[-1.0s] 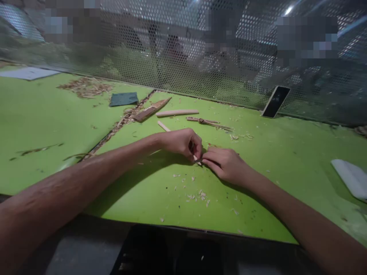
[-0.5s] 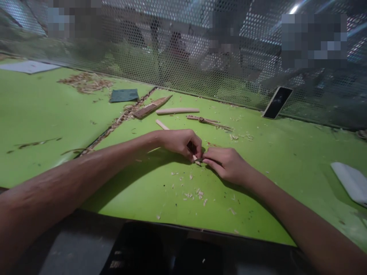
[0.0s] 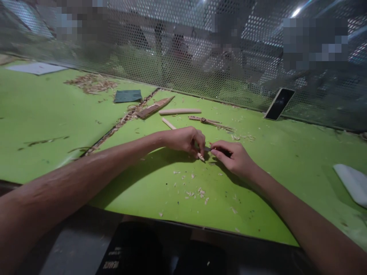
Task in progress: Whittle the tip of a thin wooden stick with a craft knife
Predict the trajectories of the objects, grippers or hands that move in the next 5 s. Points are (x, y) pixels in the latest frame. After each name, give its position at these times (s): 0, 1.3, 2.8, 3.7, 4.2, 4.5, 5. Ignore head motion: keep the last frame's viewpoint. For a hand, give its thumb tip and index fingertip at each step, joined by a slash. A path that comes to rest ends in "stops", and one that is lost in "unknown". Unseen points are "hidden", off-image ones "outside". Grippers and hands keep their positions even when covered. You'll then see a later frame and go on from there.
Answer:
small craft knife: (211, 150) (202, 161) (203, 161) (204, 161) (204, 162) (208, 167) (203, 164)
left hand: (200, 158)/(202, 158) (196, 162)/(199, 161) (196, 162)/(198, 160) (196, 162)/(198, 160) (196, 162)/(198, 160) (196, 163)/(198, 160) (194, 165)/(195, 162)
right hand: (210, 151)/(207, 155) (201, 160)/(204, 163) (204, 161)/(207, 165) (203, 160)/(205, 162) (205, 161)/(207, 166) (209, 164)/(212, 170) (202, 163)/(205, 165)

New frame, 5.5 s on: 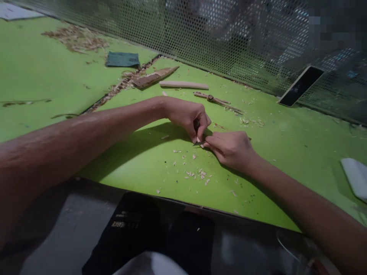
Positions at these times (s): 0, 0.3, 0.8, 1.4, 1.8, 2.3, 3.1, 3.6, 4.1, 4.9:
thin pale wooden stick with whittled tip: (182, 120) (184, 121) (183, 120) (182, 119) (183, 120) (183, 121) (182, 119) (181, 121) (196, 143) (193, 140)
small craft knife: (204, 143) (205, 146) (209, 150) (207, 142) (205, 143) (203, 144) (208, 148) (204, 145) (201, 144) (206, 145)
right hand: (204, 142)/(208, 147) (207, 144)/(210, 149) (210, 148)/(216, 154) (206, 142)/(206, 146) (203, 141)/(207, 144) (204, 143)/(205, 148) (210, 147)/(211, 151) (203, 145)/(204, 148) (201, 144)/(205, 149) (206, 147)/(206, 149)

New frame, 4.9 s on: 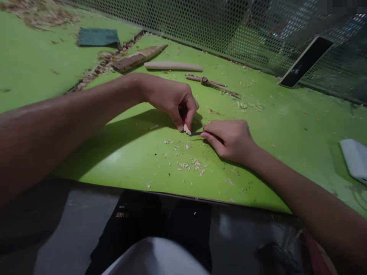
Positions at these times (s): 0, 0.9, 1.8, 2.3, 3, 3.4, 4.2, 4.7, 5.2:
thin pale wooden stick with whittled tip: (186, 128) (189, 108) (188, 107) (188, 107) (187, 106) (190, 109) stops
left hand: (185, 134)/(189, 130) (197, 139)/(196, 133) (195, 136)/(194, 130) (198, 134)/(194, 128) (194, 133)/(191, 126) (196, 131)/(197, 131) (191, 130)/(196, 131) (198, 135)/(197, 132) (195, 134)/(197, 132)
right hand: (201, 135)/(202, 137) (199, 134)/(201, 137) (199, 132)/(203, 136) (201, 132)/(206, 138) (202, 135)/(206, 139) (207, 133)/(202, 136) (206, 136)/(203, 140) (208, 137)/(207, 142) (209, 141)/(208, 144)

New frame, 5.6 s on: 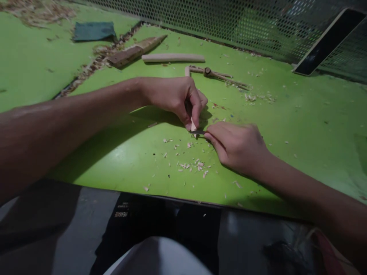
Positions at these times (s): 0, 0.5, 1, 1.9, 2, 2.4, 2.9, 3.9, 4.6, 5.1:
thin pale wooden stick with whittled tip: (191, 102) (190, 103) (190, 103) (189, 100) (189, 100) (188, 100) (184, 99) (161, 105) (162, 103) (163, 101)
small craft knife: (204, 133) (201, 131) (200, 141) (199, 133) (199, 134) (200, 141) (255, 95) (247, 73) (252, 77) (244, 80)
left hand: (196, 132)/(197, 128) (198, 132)/(195, 128) (192, 131)/(191, 124) (187, 130)/(194, 127) (187, 130)/(193, 127) (188, 131)/(188, 122) (182, 134)/(190, 134) (211, 117)/(208, 115) (213, 114)/(213, 115) (214, 107)/(213, 108)
right hand: (208, 134)/(209, 138) (206, 133)/(207, 138) (209, 140)/(210, 144) (202, 134)/(204, 139) (203, 135)/(205, 140) (205, 141)/(206, 146) (235, 91)/(253, 113) (234, 52)/(236, 91) (236, 69)/(241, 91) (241, 85)/(239, 81)

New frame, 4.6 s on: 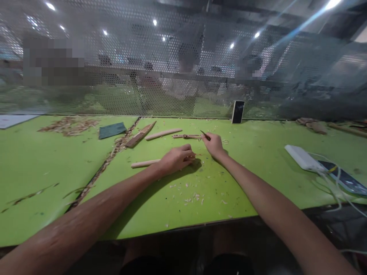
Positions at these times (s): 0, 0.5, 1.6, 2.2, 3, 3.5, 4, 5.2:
thin pale wooden stick with whittled tip: (159, 162) (159, 160) (159, 162) (161, 162) (162, 159) (164, 158) (165, 158) (189, 145)
left hand: (193, 159)/(193, 160) (192, 155)/(192, 156) (190, 155)/(189, 156) (191, 156)/(192, 156) (192, 156)/(191, 156) (195, 160)/(193, 160) (194, 160)/(193, 160) (197, 160)/(201, 157)
right hand: (197, 134)/(204, 143) (203, 139)/(201, 137) (199, 135)/(201, 133) stops

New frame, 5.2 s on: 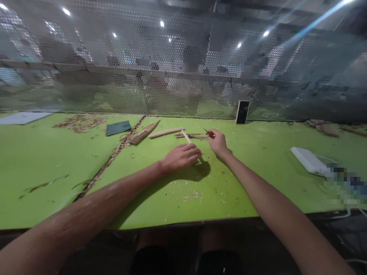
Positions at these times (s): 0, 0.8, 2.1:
thin pale wooden stick with whittled tip: (190, 143) (192, 140) (194, 134)
small craft knife: (209, 133) (201, 141) (213, 132)
left hand: (199, 159)/(202, 155) (191, 151)/(196, 151) (183, 145)/(186, 145)
right hand: (202, 133)/(204, 133) (196, 144)/(200, 145) (206, 134)/(209, 136)

